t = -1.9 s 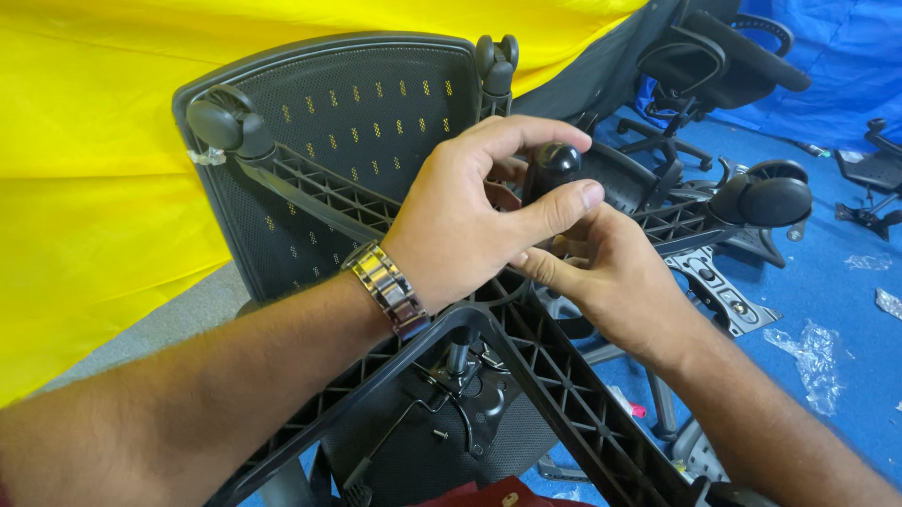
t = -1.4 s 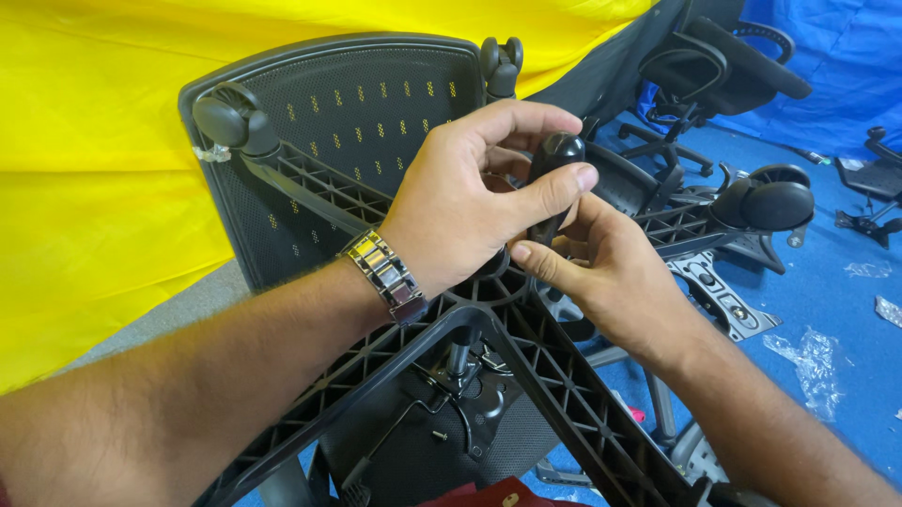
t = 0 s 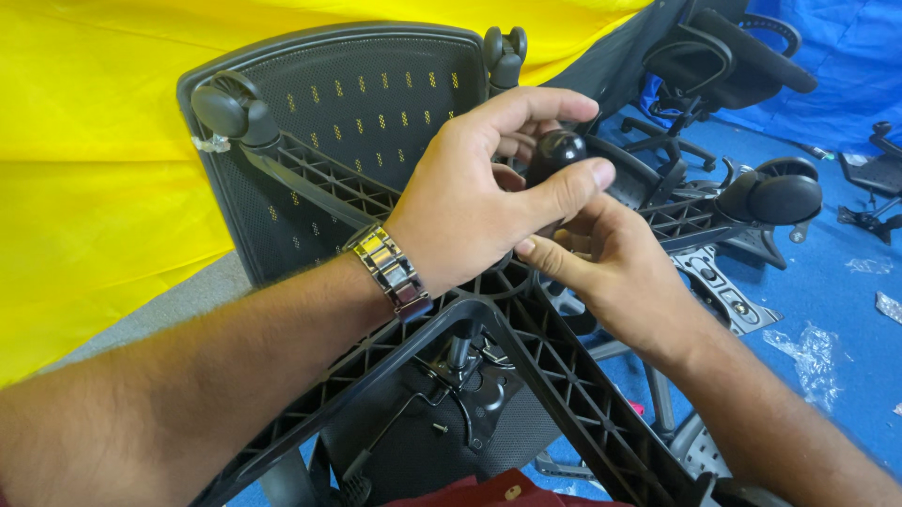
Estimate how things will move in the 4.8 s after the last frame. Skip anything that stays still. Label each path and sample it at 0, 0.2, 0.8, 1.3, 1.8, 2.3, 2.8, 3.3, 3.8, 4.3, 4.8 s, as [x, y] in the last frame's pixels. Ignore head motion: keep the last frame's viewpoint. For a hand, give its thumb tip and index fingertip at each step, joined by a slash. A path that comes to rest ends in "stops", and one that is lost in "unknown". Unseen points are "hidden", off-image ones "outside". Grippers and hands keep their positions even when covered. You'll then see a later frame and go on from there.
black-handled screwdriver: [552, 166] [554, 166] [560, 187] [532, 164] [544, 159] [541, 160] [546, 164] [550, 172] [554, 168] [555, 174] [542, 168]
left hand: [590, 185]/[595, 118] [584, 180]/[587, 123] [571, 163]/[587, 118] [574, 172]/[585, 136] [574, 173]/[585, 112] [561, 173]/[558, 131] [579, 175]/[566, 132] [586, 189]/[578, 153] [583, 203]/[587, 143] [586, 202]/[592, 156] [579, 194]/[586, 147]
right hand: [523, 243]/[521, 209] [531, 238]/[523, 200] [530, 228]/[515, 214] [535, 241]/[513, 240] [535, 239]/[516, 210] [524, 243]/[509, 213] [524, 250]/[516, 223] [519, 255]/[525, 221] [523, 248]/[523, 211] [526, 248]/[521, 221] [529, 247]/[522, 223]

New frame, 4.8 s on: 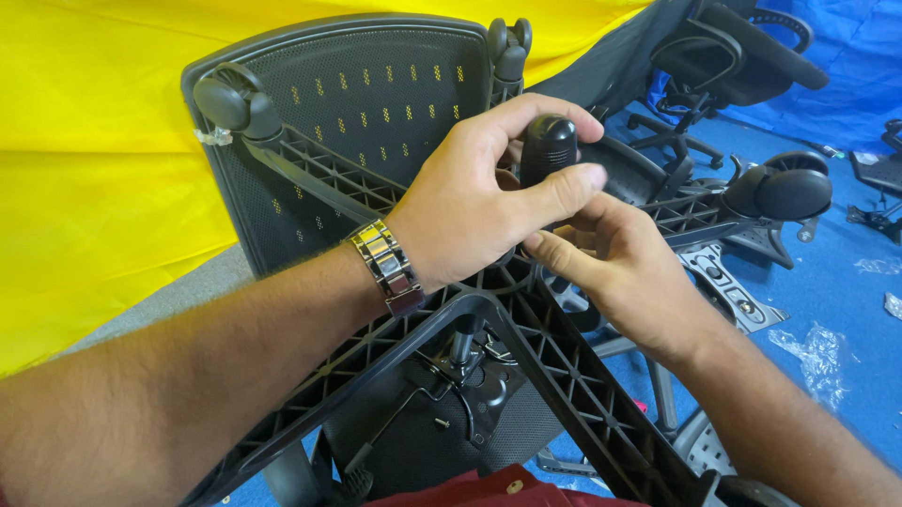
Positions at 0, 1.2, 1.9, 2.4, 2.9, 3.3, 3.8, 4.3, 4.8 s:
left hand: [584, 186]/[592, 139] [591, 182]/[590, 133] [593, 183]/[595, 134] [593, 178]/[590, 131] [593, 177]/[587, 132] [591, 171]/[580, 117] [593, 181]/[578, 122] stops

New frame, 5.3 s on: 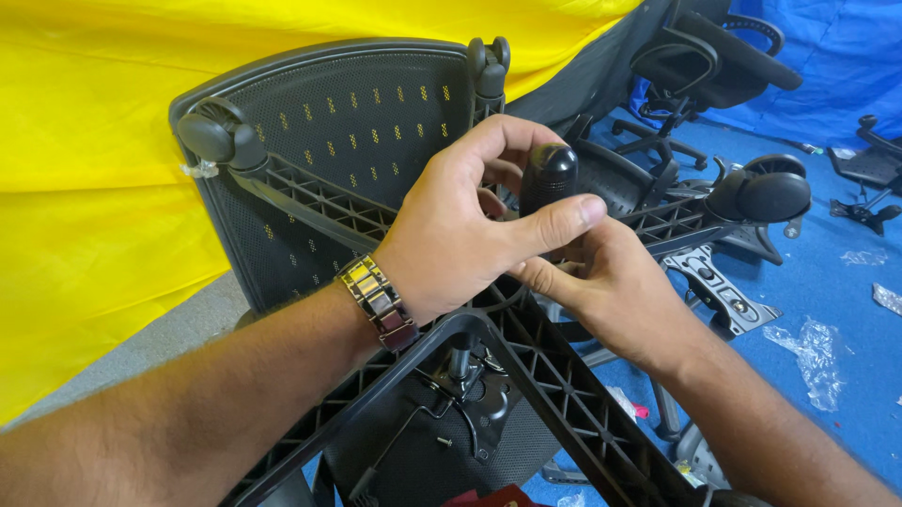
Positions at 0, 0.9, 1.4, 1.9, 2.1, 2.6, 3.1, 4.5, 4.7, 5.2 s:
black-handled screwdriver: [547, 189] [533, 187] [545, 186] [562, 166] [582, 137] [586, 217] [579, 209] [543, 188] [557, 198] [541, 198]
left hand: [578, 215]/[563, 163] [568, 209]/[562, 171] [575, 212]/[565, 165] [571, 196]/[573, 127] [582, 176]/[583, 102] [594, 256]/[599, 193] [588, 239]/[589, 176] [580, 217]/[587, 155] [589, 227]/[578, 177] [586, 222]/[568, 180]
right hand: [516, 264]/[518, 233] [518, 261]/[504, 243] [515, 262]/[513, 236] [525, 237]/[519, 216] [544, 218]/[535, 187] [540, 273]/[538, 244] [540, 282]/[550, 258] [519, 277]/[525, 247] [520, 278]/[528, 229] [514, 281]/[525, 233]

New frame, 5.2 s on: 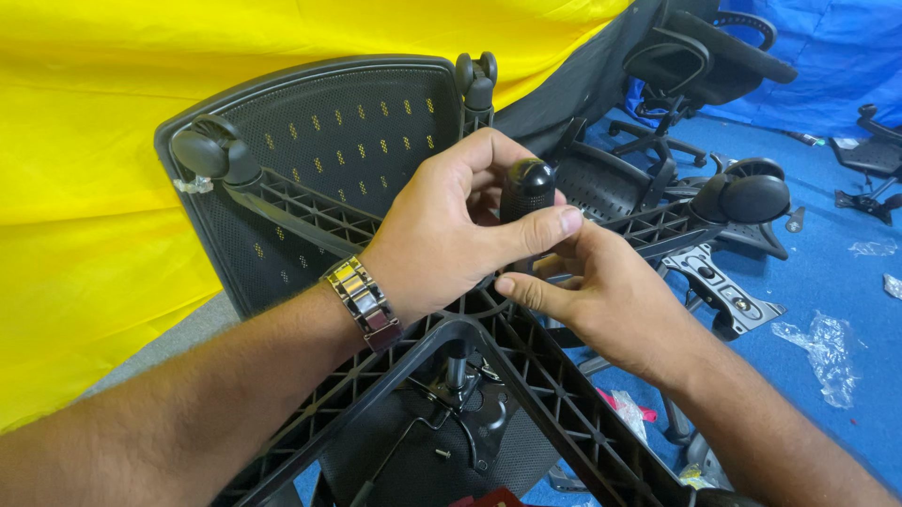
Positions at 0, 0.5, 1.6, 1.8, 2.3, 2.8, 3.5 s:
black-handled screwdriver: [526, 201] [547, 192] [542, 190] [538, 185] [523, 182] [519, 185] [508, 195]
left hand: [567, 223]/[550, 183] [566, 218]/[571, 164] [560, 211]/[559, 153] [546, 200]/[555, 152] [546, 195]/[555, 153] [546, 203]/[556, 154] [545, 207]/[547, 167]
right hand: [503, 284]/[514, 237] [508, 275]/[520, 243] [505, 274]/[503, 243] [511, 270]/[501, 256] [507, 273]/[507, 259] [503, 279]/[499, 262] [511, 279]/[508, 251]

